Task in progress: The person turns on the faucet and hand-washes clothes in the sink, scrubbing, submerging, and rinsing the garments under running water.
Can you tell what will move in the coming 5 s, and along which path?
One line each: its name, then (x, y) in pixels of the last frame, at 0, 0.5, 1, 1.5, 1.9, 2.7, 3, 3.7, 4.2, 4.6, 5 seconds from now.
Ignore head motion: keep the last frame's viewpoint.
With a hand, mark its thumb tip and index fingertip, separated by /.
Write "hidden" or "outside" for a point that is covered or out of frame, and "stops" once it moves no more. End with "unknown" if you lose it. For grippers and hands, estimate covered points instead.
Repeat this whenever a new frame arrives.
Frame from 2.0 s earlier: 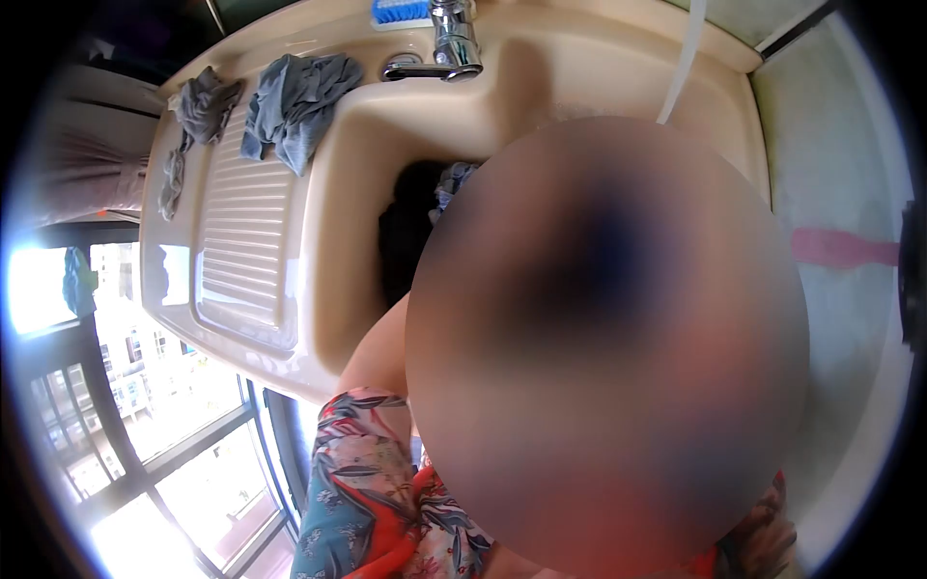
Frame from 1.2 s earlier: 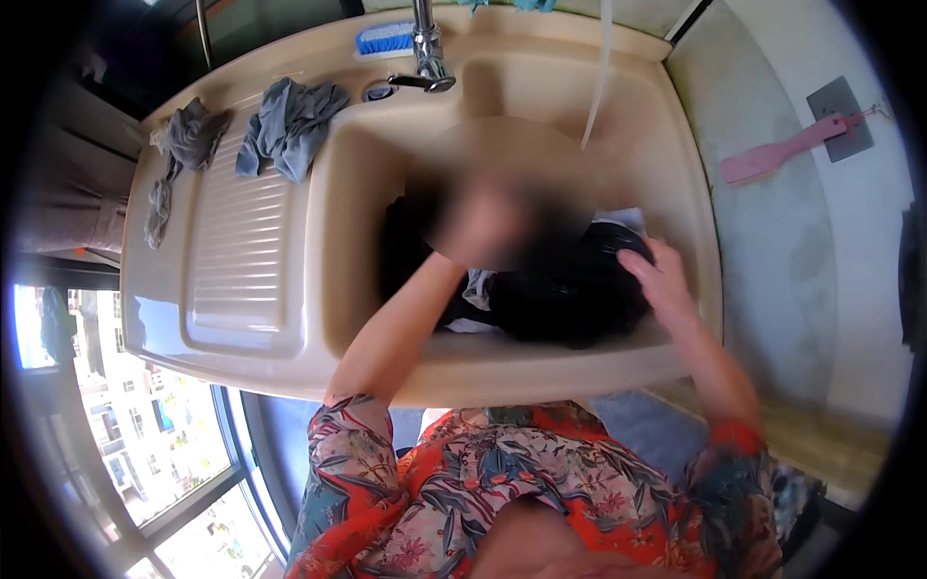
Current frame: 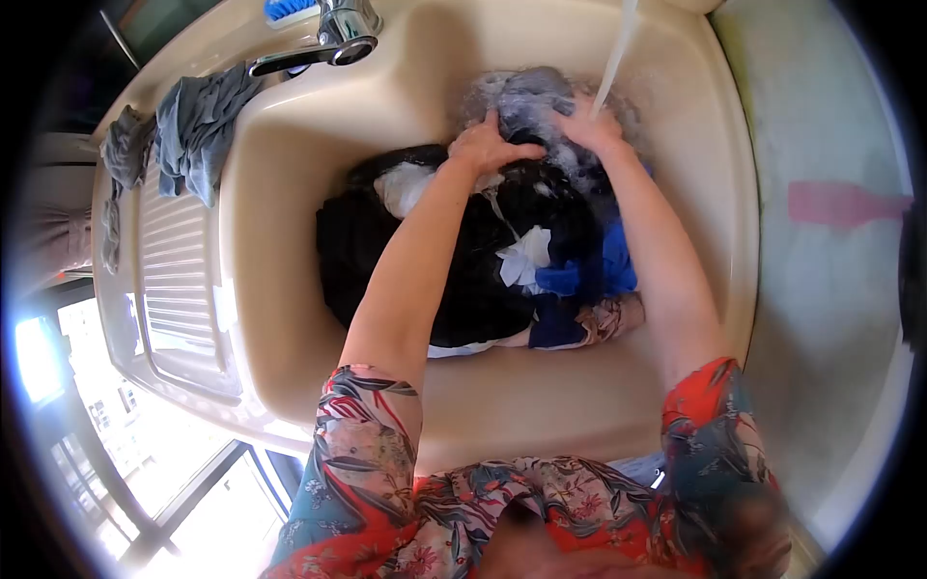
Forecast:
black garment: (478, 275) (415, 275) (487, 282) (452, 291) (475, 304) (518, 270) (522, 279) (512, 322) (497, 262) (514, 286) (531, 282)
light gray garment: (536, 109) (534, 283) (579, 185) (529, 105) (498, 91) (498, 91) (498, 91) (466, 144) (436, 220) (440, 153) (440, 149)
cream patterned garment: (408, 188) (408, 188) (408, 188) (408, 188) (424, 242) (528, 204) (519, 206) (484, 264) hidden hidden hidden
left hand: (535, 157)/(491, 115) (477, 365)/(483, 296) (503, 213)/(488, 178) (403, 232)/(401, 162) (380, 229)/(368, 194) (522, 188)/(511, 153) (512, 162)/(511, 155) (500, 205)/(478, 167) (468, 334)/(449, 296) (514, 174)/(491, 154) (508, 188)/(489, 155)
right hand: (548, 113)/(576, 92) (548, 337)/(563, 308) (527, 186)/(546, 184) (527, 130)/(537, 114) (471, 189)/(479, 187) (556, 168)/(570, 163) (555, 148)/(561, 150) (557, 201)/(569, 178) (527, 298)/(537, 256) (540, 145)/(547, 138) (586, 97)/(591, 98)

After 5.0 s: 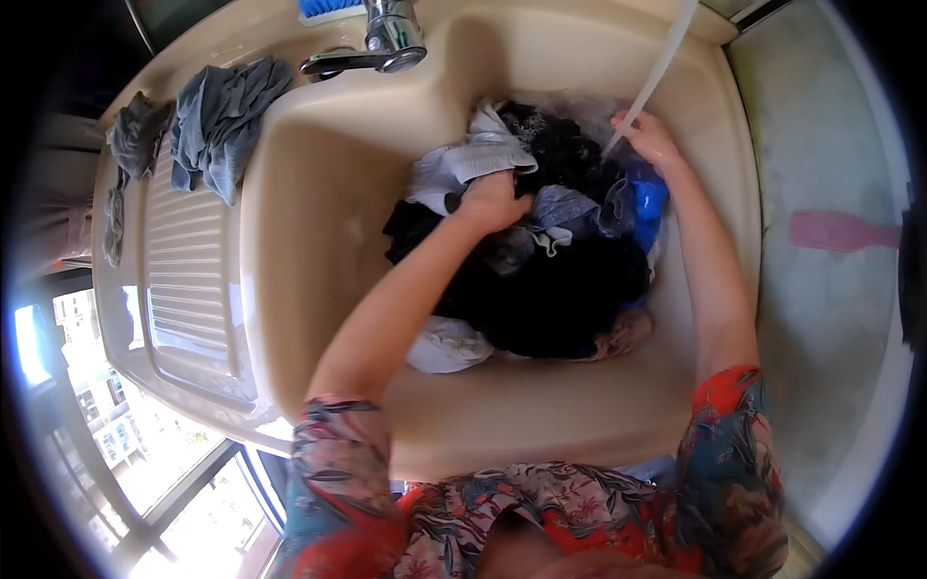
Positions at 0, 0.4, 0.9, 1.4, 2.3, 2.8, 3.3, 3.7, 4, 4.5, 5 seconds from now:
black garment: (550, 297) (546, 305) (486, 347) (532, 286) (522, 322) (462, 365) (529, 282) (524, 290) (524, 290) (485, 249) (519, 236)
light gray garment: (463, 162) (441, 173) (417, 277) (410, 259) (397, 362) (450, 288) (411, 229) (459, 210) (407, 244) (379, 246) (379, 246)
bright blue garment: (647, 206) (647, 206) (647, 206) (647, 206) (647, 206) (647, 206) (588, 143) (607, 180) (600, 249) (580, 272) (587, 263)
left hand: (531, 205)/(512, 171) (545, 162)/(530, 121) (443, 384)/(451, 330) (492, 218)/(475, 179) (443, 295)/(431, 238) (367, 380)/(384, 319) (526, 197)/(525, 163) (563, 183)/(536, 129) (546, 236)/(532, 211) (498, 352)/(506, 338) (540, 185)/(524, 144)
right hand: (607, 120)/(609, 120) (575, 175)/(583, 174) (522, 345)/(531, 322) (529, 184)/(529, 169) (607, 274)/(612, 223) (600, 275)/(597, 216) (569, 165)/(571, 145) (590, 121)/(602, 123) (583, 217)/(592, 207) (536, 337)/(556, 327) (584, 174)/(599, 157)

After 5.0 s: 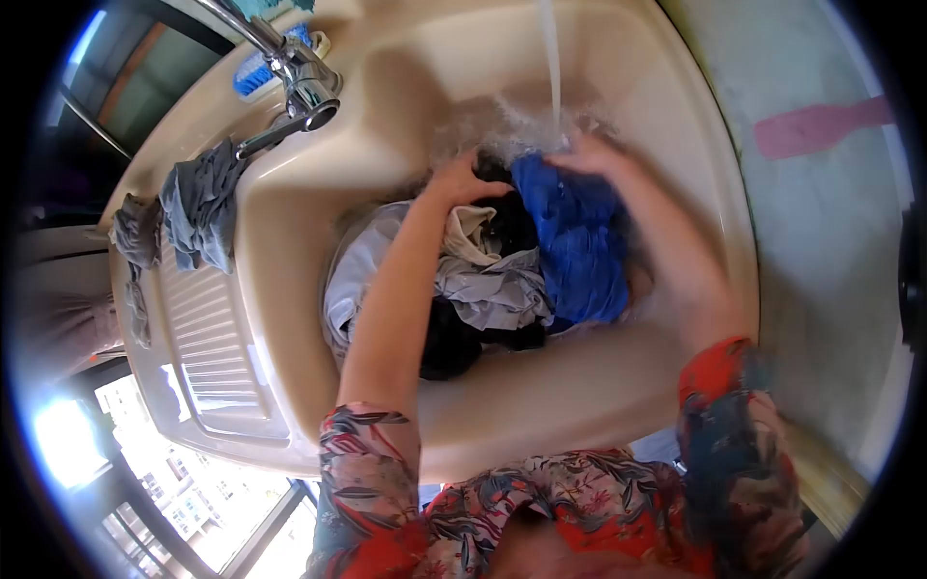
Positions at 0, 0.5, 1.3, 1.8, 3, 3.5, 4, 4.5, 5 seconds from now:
black garment: (500, 232) (508, 326) (522, 272) (507, 297) (487, 249) (488, 354) (501, 311) (409, 327) (409, 327)
bright blue garment: (577, 239) (589, 263) (594, 234) (599, 255) (625, 231) stops
white garment: (567, 182) (570, 192) (578, 124) (549, 140) (570, 178) (538, 276) (539, 235) (566, 182) (537, 321)
left hand: (500, 178)/(477, 143) (498, 289)/(495, 242) (519, 202)/(511, 174) (498, 143)/(471, 124) (486, 123)/(455, 117) (533, 318)/(507, 286) (531, 250)/(506, 241) (502, 143)/(471, 115) (522, 344)/(501, 299)
right hand: (545, 154)/(557, 133) (571, 220)/(581, 179) (556, 154)/(560, 130) (536, 134)/(552, 119) (548, 135)/(564, 127) (549, 289)/(562, 265) (530, 223)/(543, 212) (543, 128)/(555, 115) (543, 306)/(551, 284)

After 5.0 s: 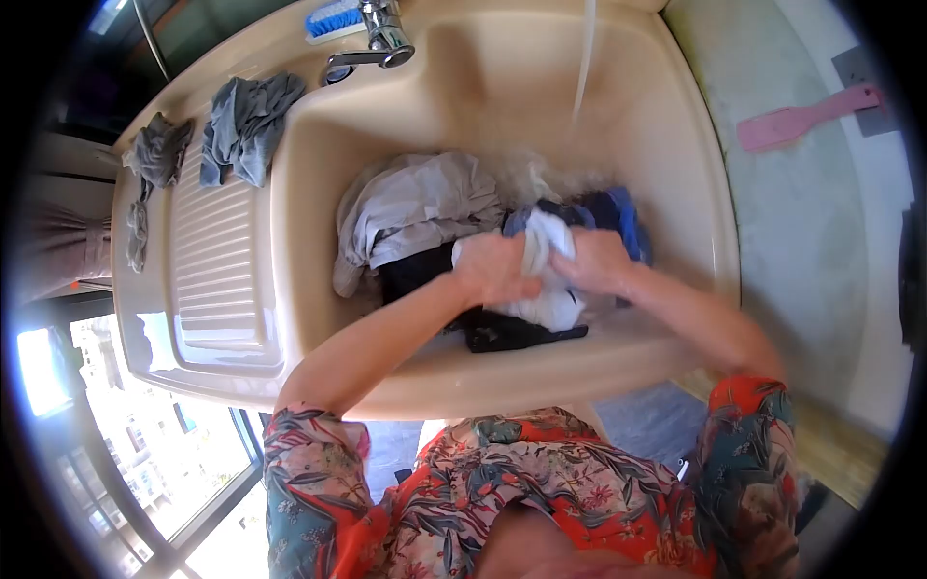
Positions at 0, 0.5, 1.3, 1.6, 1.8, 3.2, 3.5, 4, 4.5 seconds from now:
light gray garment: (413, 210) (413, 210) (413, 210) (413, 210) (413, 210) (473, 195) (476, 205) (398, 180) (400, 192)
cream patterned garment: hidden hidden (515, 206) (490, 245) (494, 234) (527, 312) (527, 312) (503, 205) (504, 204)
white garment: (547, 268) (546, 195) (554, 270) (560, 312) (563, 298) hidden (623, 239) (560, 263) (560, 263)
left hand: (532, 288)/(515, 249) (532, 188)/(515, 185) (529, 272)/(537, 230) (504, 321)/(517, 308) (500, 324)/(519, 303) (526, 202)/(527, 167) (423, 255)/(426, 220) (479, 185)/(469, 154) (468, 181)/(456, 161)
right hand: (553, 256)/(559, 242) (535, 177)/(547, 171) (570, 265)/(573, 232) (589, 325)/(587, 288) (591, 272)/(593, 248) (595, 251)/(600, 250) (646, 221)/(649, 220) (513, 185)/(517, 154) (505, 184)/(505, 168)

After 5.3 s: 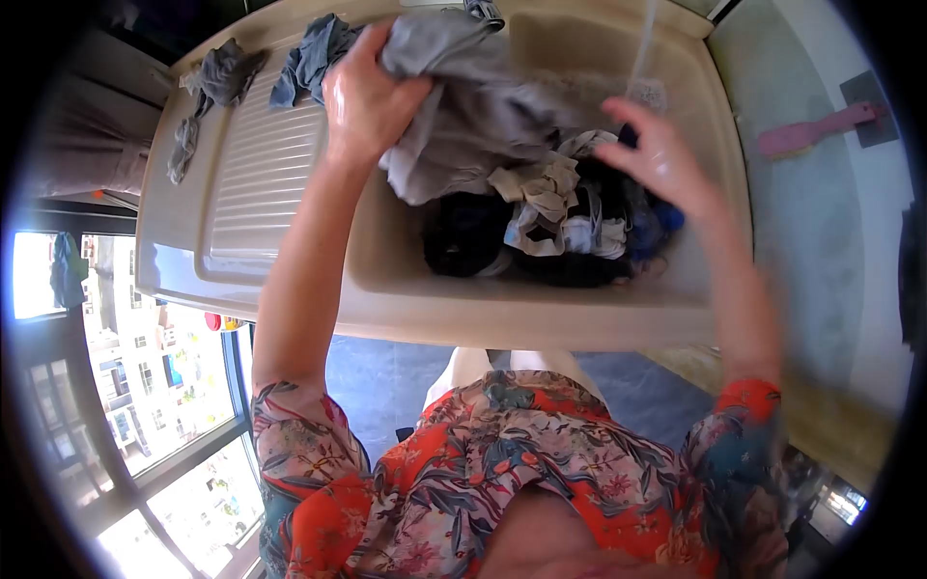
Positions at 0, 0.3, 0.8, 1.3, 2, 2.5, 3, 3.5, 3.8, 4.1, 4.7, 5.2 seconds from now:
black garment: (478, 239) (479, 200) (555, 131) (544, 179) (536, 206) (503, 175) (542, 196) (551, 205) (526, 213) (495, 171) (539, 212) (480, 173)
light gray garment: (456, 116) (441, 147) (448, 156) (442, 146) stops
bright blue garment: (659, 220) (659, 220) (659, 220) (659, 220) (659, 220) (659, 220) (659, 220) (659, 220) (659, 220) (659, 220) (646, 161) (648, 217)
cream patterned garment: (539, 200) (539, 200) hidden hidden (593, 152) (574, 186) (583, 149) (605, 168) (591, 192) (564, 188) (602, 177) (597, 205)
left hand: (429, 76)/(398, 38) (446, 204)/(423, 160) (440, 193)/(424, 155) (564, 131)/(560, 108) (577, 116)/(553, 110) (541, 231)/(516, 223) (563, 153)/(548, 160) (598, 151)/(573, 126) (580, 192)/(562, 174) (560, 234)/(549, 210) (583, 155)/(581, 128) (595, 183)/(581, 157)
right hand: (604, 150)/(611, 104) (481, 230)/(484, 188) (644, 112)/(636, 90) (571, 151)/(585, 144) (605, 137)/(612, 141) (570, 211)/(580, 205) (581, 145)/(585, 143) (597, 140)/(603, 138) (602, 181)/(610, 179) (573, 225)/(580, 219) (594, 140)/(594, 138) (599, 176)/(601, 172)

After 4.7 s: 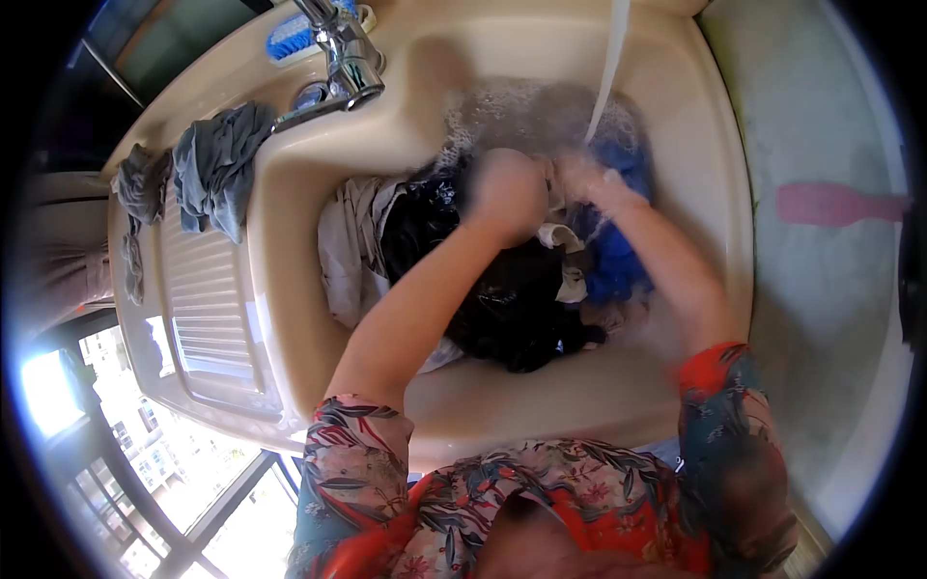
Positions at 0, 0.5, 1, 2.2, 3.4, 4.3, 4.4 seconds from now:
black garment: (492, 282) (420, 243) stops
bright blue garment: (616, 232) (622, 303) (728, 375) (621, 232) (611, 229) stops
cream patterned garment: (562, 239) (557, 284) (611, 416) (540, 308) stops
white garment: hidden hidden hidden hidden hidden (528, 280) (536, 252)
left hand: (538, 206)/(533, 169) (551, 260)/(534, 216) (613, 307)/(615, 211) (552, 202)/(519, 153) (547, 213)/(535, 161) (485, 323)/(471, 316) (495, 282)/(483, 283)
right hand: (552, 179)/(554, 172) (561, 228)/(566, 214) (681, 198)/(676, 178) (553, 134)/(563, 133) (592, 143)/(598, 125) (510, 353)/(524, 326) (518, 305)/(530, 284)

